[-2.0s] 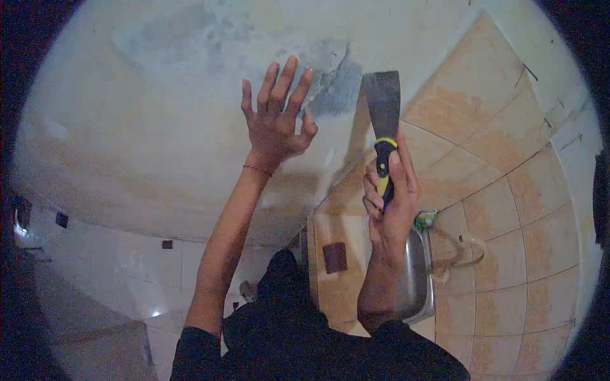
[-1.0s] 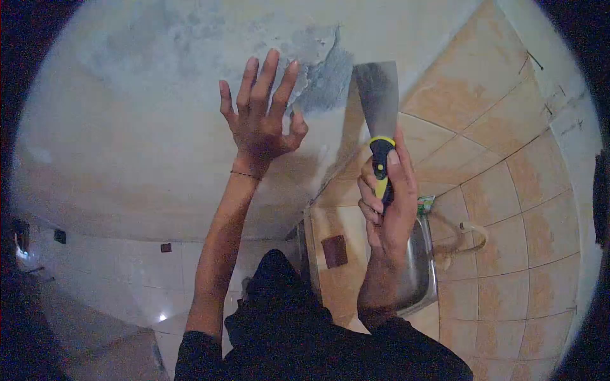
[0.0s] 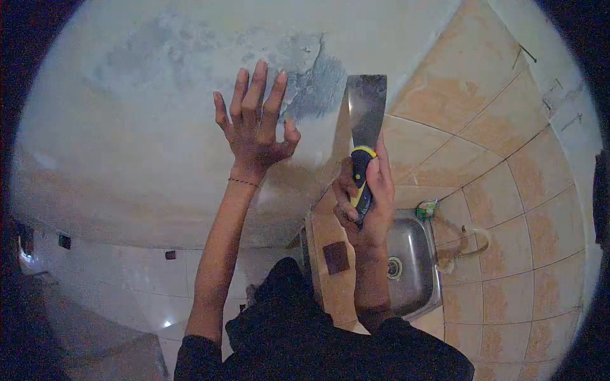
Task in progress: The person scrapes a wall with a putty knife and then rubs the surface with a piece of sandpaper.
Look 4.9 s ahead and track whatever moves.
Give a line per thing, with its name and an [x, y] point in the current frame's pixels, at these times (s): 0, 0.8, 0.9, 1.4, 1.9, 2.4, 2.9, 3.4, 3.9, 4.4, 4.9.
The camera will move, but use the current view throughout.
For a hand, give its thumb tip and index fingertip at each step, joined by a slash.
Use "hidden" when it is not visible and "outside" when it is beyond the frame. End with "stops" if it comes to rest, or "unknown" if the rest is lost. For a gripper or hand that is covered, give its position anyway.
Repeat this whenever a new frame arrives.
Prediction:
putty knife with black and yellow handle: [363, 147] [374, 143] [373, 143] [373, 138] [376, 138] [378, 138] [377, 139] [377, 141] [376, 136] [366, 141] [340, 162]
right hand: [377, 158]/[370, 130] [392, 154]/[381, 124] [394, 153]/[383, 122] [395, 149]/[382, 118] [396, 151]/[384, 118] [395, 146]/[382, 114] [394, 150]/[381, 121] [394, 149]/[383, 123] [400, 149]/[379, 121] [388, 157]/[370, 127] [341, 182]/[341, 152]

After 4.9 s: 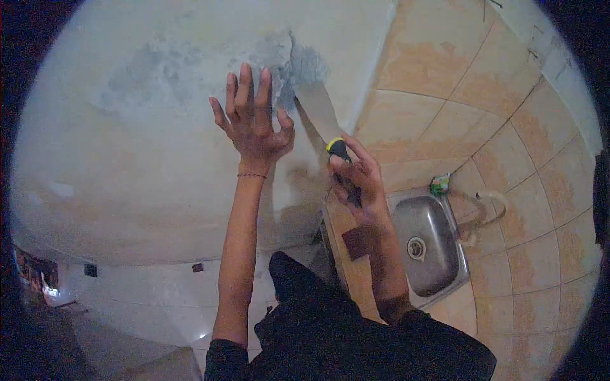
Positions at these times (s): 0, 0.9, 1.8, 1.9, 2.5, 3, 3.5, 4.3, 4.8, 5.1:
putty knife with black and yellow handle: [335, 142] [327, 124] [338, 116] [342, 121] [340, 124] [364, 112] [330, 125] [343, 123] [341, 119] [342, 116]
right hand: [338, 159]/[336, 133] [350, 131]/[328, 105] [361, 127]/[356, 143] [363, 130]/[358, 145] [365, 129]/[336, 115] [365, 135]/[377, 117] [342, 142]/[340, 106] [363, 137]/[348, 113] [359, 136]/[350, 111] [361, 131]/[351, 106]

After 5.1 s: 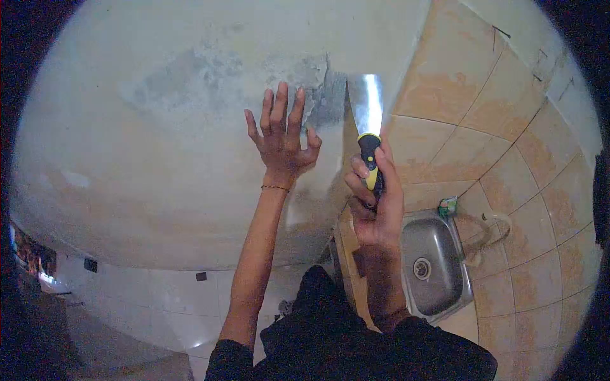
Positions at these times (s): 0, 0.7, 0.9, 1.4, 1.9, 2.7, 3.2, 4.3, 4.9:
right hand: [386, 150]/[376, 128] [383, 152]/[376, 130] [381, 154]/[375, 133] [385, 155]/[376, 134] [386, 158]/[373, 152] [384, 158]/[369, 161] [382, 159]/[368, 163] [380, 156]/[364, 155] [382, 155]/[370, 159]

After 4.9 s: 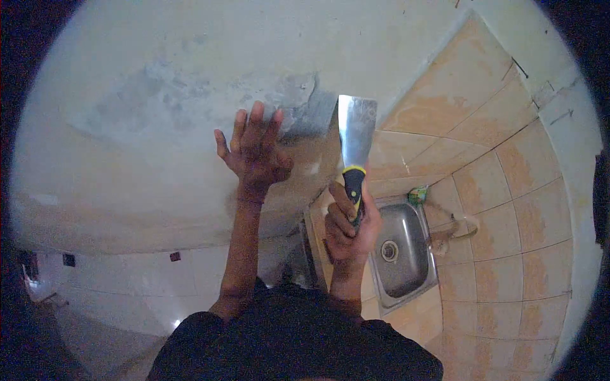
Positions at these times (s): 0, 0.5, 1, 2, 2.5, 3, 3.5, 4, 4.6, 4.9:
putty knife with black and yellow handle: [354, 165] [351, 168] [361, 168] [352, 179] [353, 178] stops
left hand: [281, 141]/[277, 110] [283, 146]/[279, 112] [284, 142]/[277, 107] [280, 152]/[266, 117] [281, 150]/[268, 115] [281, 151]/[268, 116] stops
right hand: [367, 182]/[355, 188] [365, 187]/[352, 186] [376, 184]/[365, 164] [371, 191]/[366, 158] [370, 190]/[365, 161] [372, 189]/[365, 158] [374, 188]/[369, 158] [376, 190]/[369, 158] [374, 187]/[369, 159] [372, 187]/[365, 160]

